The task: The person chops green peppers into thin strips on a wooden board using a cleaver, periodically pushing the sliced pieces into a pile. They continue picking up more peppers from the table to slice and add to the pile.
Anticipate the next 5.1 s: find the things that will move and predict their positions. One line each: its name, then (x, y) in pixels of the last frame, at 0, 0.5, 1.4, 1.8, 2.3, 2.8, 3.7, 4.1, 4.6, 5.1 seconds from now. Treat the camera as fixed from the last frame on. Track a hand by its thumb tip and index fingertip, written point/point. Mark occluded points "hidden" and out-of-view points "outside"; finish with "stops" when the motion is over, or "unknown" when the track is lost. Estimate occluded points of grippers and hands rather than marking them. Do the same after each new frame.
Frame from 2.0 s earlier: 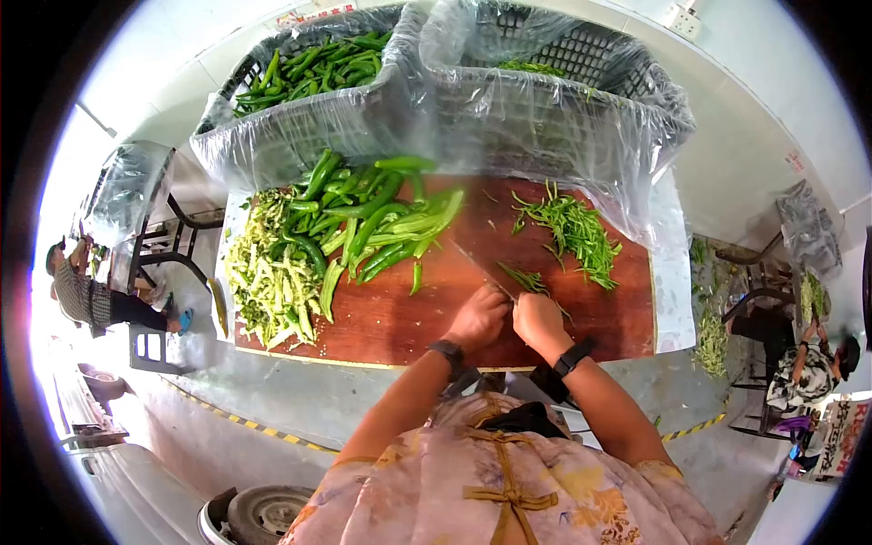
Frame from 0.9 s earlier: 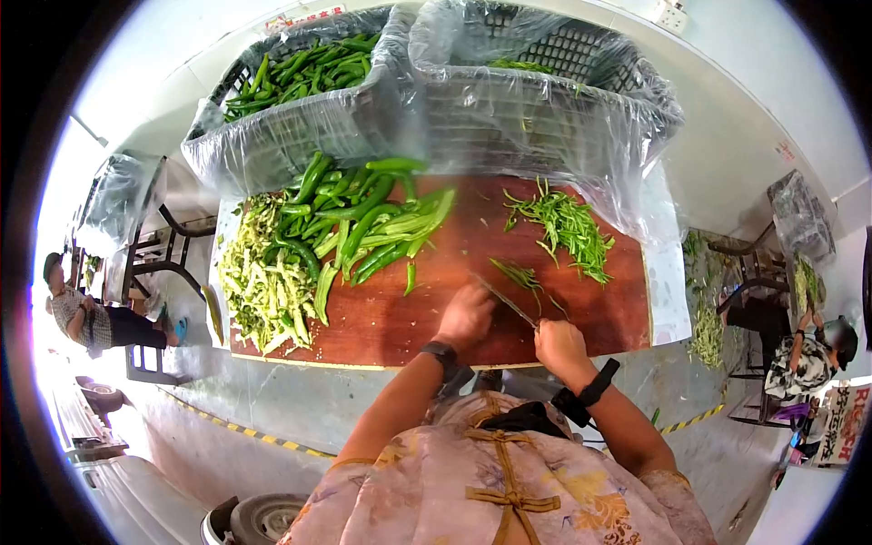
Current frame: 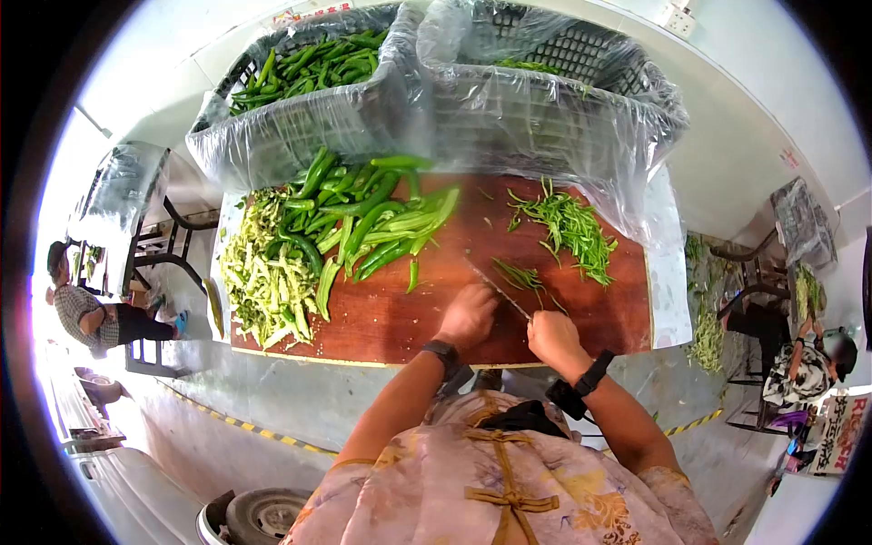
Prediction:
steel cleaver: (500, 289) (494, 273) (507, 299) (495, 283) (516, 314) (543, 278) (548, 288) (548, 295) (548, 297) (525, 312)
bunch of thin green pepper strips: (520, 278) (520, 278) (520, 278) (520, 278) (520, 278) (541, 266) hidden hidden hidden hidden
small green pepper piece: (413, 275) (413, 275) (413, 275) (413, 275) (413, 275) (416, 270) (460, 298) (491, 306) (509, 313) (520, 307)
left hand: (488, 310)/(496, 297) (486, 309)/(497, 295) (485, 310)/(493, 297) (486, 310)/(494, 298) (456, 297)/(459, 278) (425, 286)/(424, 268) (450, 286)/(458, 274) (481, 294)/(481, 287) (497, 310)/(503, 306) (509, 324)/(518, 312)
right hand: (528, 321)/(536, 327) (518, 305)/(527, 311) (535, 331)/(544, 335) (521, 315)/(530, 321) (542, 337)/(549, 333) (567, 310)/(573, 309) (567, 323)/(576, 325) (567, 332)/(574, 331) (565, 334)/(574, 336) (549, 343)/(556, 343)

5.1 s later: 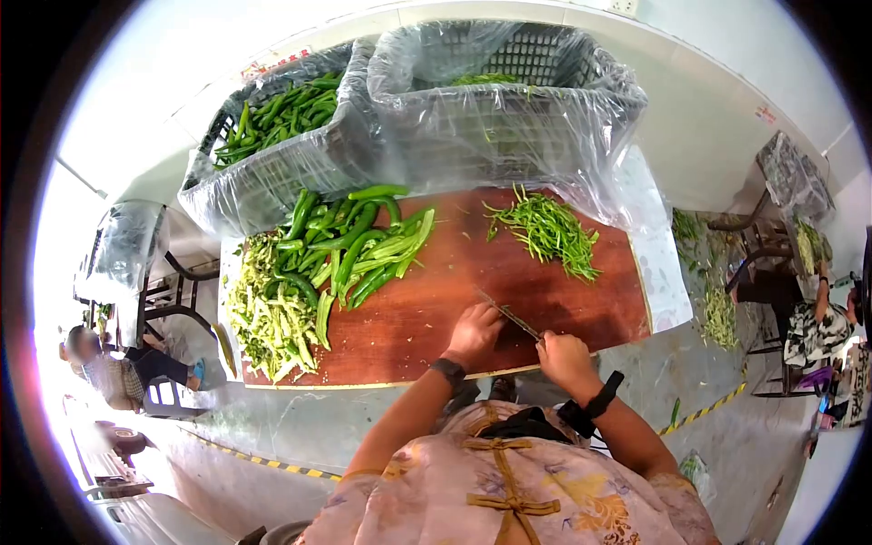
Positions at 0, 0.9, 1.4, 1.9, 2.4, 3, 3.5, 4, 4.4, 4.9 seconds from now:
steel cleaver: (512, 316) (516, 305) (503, 291) (515, 304) (496, 274) (496, 290) (503, 295) (487, 272) (496, 278) (504, 299)
left hand: (497, 330)/(504, 317) (502, 314)/(511, 304) (501, 315)/(508, 305) (500, 315)/(506, 306) (503, 313)/(509, 303) (499, 315)/(506, 306) (499, 314)/(506, 304) (500, 311)/(507, 301) (494, 315)/(503, 300) (492, 319)/(499, 304)
right hand: (539, 343)/(547, 342) (541, 330)/(549, 333) (534, 317)/(539, 320) (540, 329)/(546, 331) (526, 303)/(532, 308) (529, 319)/(535, 324) (531, 320)/(537, 324) (517, 302)/(523, 309) (527, 310)/(533, 313) (534, 324)/(539, 328)

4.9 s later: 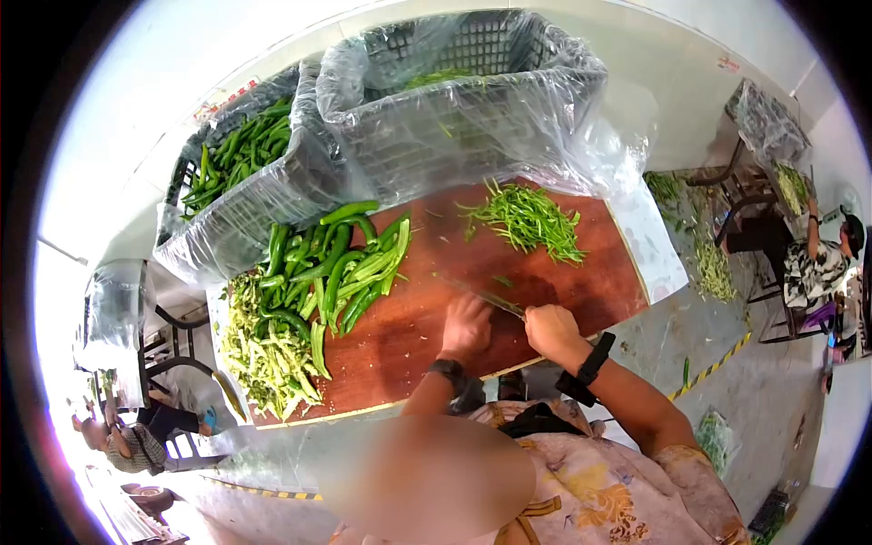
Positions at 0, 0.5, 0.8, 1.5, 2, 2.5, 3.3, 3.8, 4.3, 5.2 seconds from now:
steel cleaver: (493, 298) (479, 273) (492, 299) (482, 291) (468, 284) (481, 295) (499, 317) (521, 283) (526, 291) (511, 302)
long green pepper half: hidden hidden hidden hidden hidden hidden (364, 285) (370, 268) (461, 292) (480, 298)
left hand: (486, 320)/(489, 303) (487, 318)/(493, 301) (486, 319)/(494, 301) (485, 318)/(491, 300) (484, 317)/(489, 302) (482, 316)/(487, 302) (438, 307)/(438, 299) (391, 283)/(388, 274) (440, 292)/(446, 284) (496, 318)/(495, 300)
right hand: (528, 318)/(535, 321) (515, 299)/(522, 302) (523, 315)/(531, 315) (519, 308)/(527, 310) (505, 302)/(513, 305) (520, 313)/(530, 314) (542, 333)/(543, 324) (552, 303)/(558, 298) (556, 315)/(561, 311) (547, 321)/(551, 314)

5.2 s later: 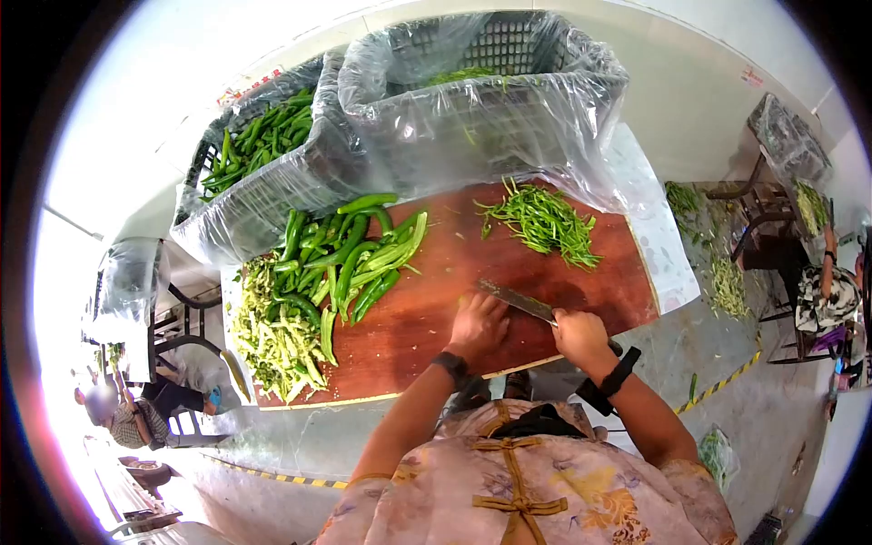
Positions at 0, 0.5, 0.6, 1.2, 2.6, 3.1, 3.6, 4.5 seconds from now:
steel cleaver: (520, 302) (518, 303) (518, 301) (501, 281) (490, 284) (504, 300) (499, 291) (498, 299)
right hand: (556, 323)/(560, 317) (553, 325)/(561, 322) (553, 323)/(560, 321) (535, 299)/(540, 298) (521, 298)/(528, 301) (536, 320)/(542, 322) (530, 309)/(539, 313) (530, 317)/(537, 320)

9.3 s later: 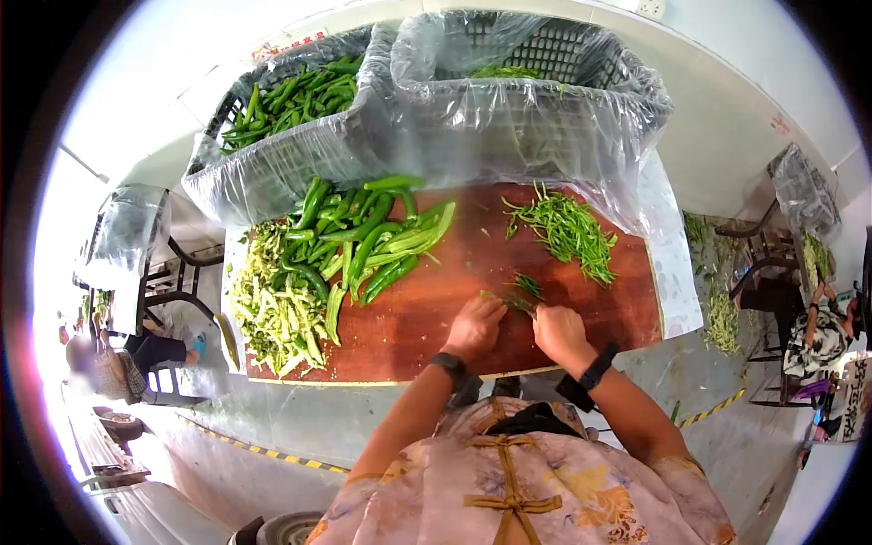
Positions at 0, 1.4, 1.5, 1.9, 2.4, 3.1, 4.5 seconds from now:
steel cleaver: (510, 297) (488, 292) (482, 280) (506, 310) (488, 279) (495, 302) (500, 301)
right hand: (535, 314)/(542, 318) (525, 315)/(529, 319) (518, 301)/(524, 306) (538, 335)/(545, 336) (520, 305)/(527, 310) (526, 324)/(531, 328) (531, 329)/(539, 332)

